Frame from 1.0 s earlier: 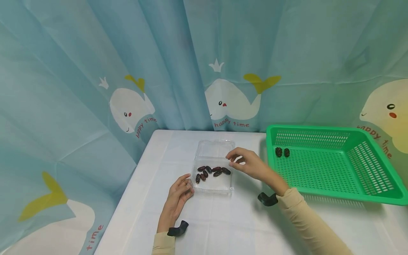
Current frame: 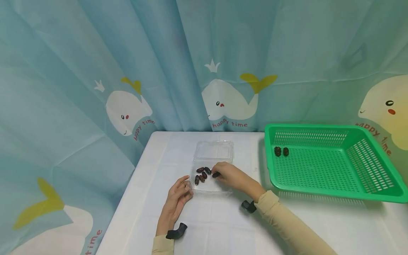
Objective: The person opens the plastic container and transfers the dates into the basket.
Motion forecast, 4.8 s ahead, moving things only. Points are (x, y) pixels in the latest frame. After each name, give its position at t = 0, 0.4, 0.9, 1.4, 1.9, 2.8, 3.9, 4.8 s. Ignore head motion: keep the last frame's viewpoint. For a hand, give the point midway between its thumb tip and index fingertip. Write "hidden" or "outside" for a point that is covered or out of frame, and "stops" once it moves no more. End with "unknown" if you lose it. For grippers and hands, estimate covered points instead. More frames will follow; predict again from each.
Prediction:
dark brown date: (216, 174) (215, 175) (215, 176) (215, 176) (215, 171) (220, 154) (287, 145) (294, 150)
right hand: (215, 177) (214, 177) (214, 178) (214, 178) (211, 176) (222, 151) (287, 142) (296, 147)

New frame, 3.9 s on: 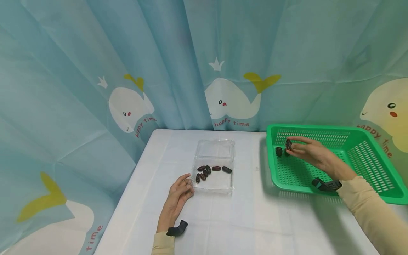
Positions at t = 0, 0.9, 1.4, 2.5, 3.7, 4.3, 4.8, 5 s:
dark brown date: (289, 145) (296, 150) (297, 152) (293, 153) stops
right hand: (289, 142) (298, 147) (300, 150) (297, 147) (261, 148) (235, 162) (219, 171) (214, 171)

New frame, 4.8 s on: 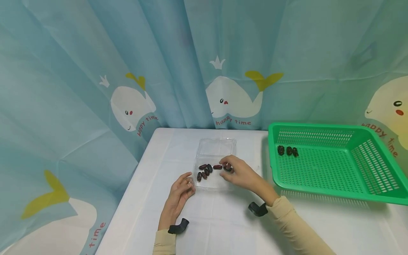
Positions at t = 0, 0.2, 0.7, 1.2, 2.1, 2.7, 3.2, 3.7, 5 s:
dark brown date: (210, 168) (210, 168) (210, 168) (210, 166) (209, 166) (210, 168) (209, 167) (218, 160) (278, 141)
right hand: (220, 170) (215, 170) (210, 167) (210, 168) (209, 171) (210, 172) (210, 169) (220, 161) (280, 141)

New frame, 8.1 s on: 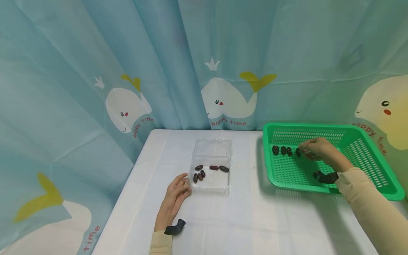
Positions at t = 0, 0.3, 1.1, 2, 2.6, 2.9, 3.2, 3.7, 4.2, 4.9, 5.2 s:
right hand: (301, 147) (296, 144) (267, 146) (238, 157) (216, 165) (211, 169) (208, 169) (207, 171) (205, 172) (199, 174) (200, 175)

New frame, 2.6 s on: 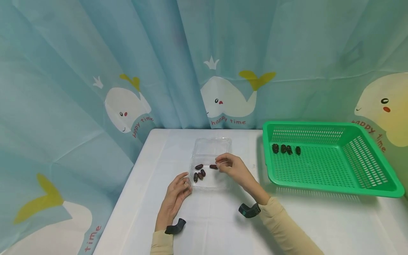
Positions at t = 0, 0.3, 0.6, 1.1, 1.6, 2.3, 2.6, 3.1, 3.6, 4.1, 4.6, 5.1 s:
dark brown date: (203, 173) (203, 173) (203, 173) (203, 173) (203, 173) (202, 171) (202, 171) (202, 171) (202, 170) (204, 169) (209, 164) (220, 156)
right hand: (216, 164) (211, 168) (208, 169) (207, 170) (205, 171) (200, 174) (200, 174) (200, 174) (200, 173) (202, 172) (206, 168) (219, 156)

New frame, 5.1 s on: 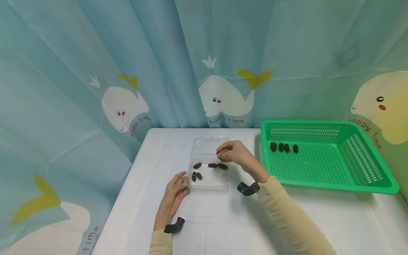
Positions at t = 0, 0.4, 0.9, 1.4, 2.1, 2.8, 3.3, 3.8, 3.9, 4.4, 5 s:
dark brown date: (219, 154) (234, 147) (252, 142) (266, 139) (273, 154) (275, 159) stops
right hand: (218, 155) (233, 145) (252, 140) (267, 136) (274, 151) (275, 157) (275, 157) (275, 158) (275, 158) (278, 157) (280, 145)

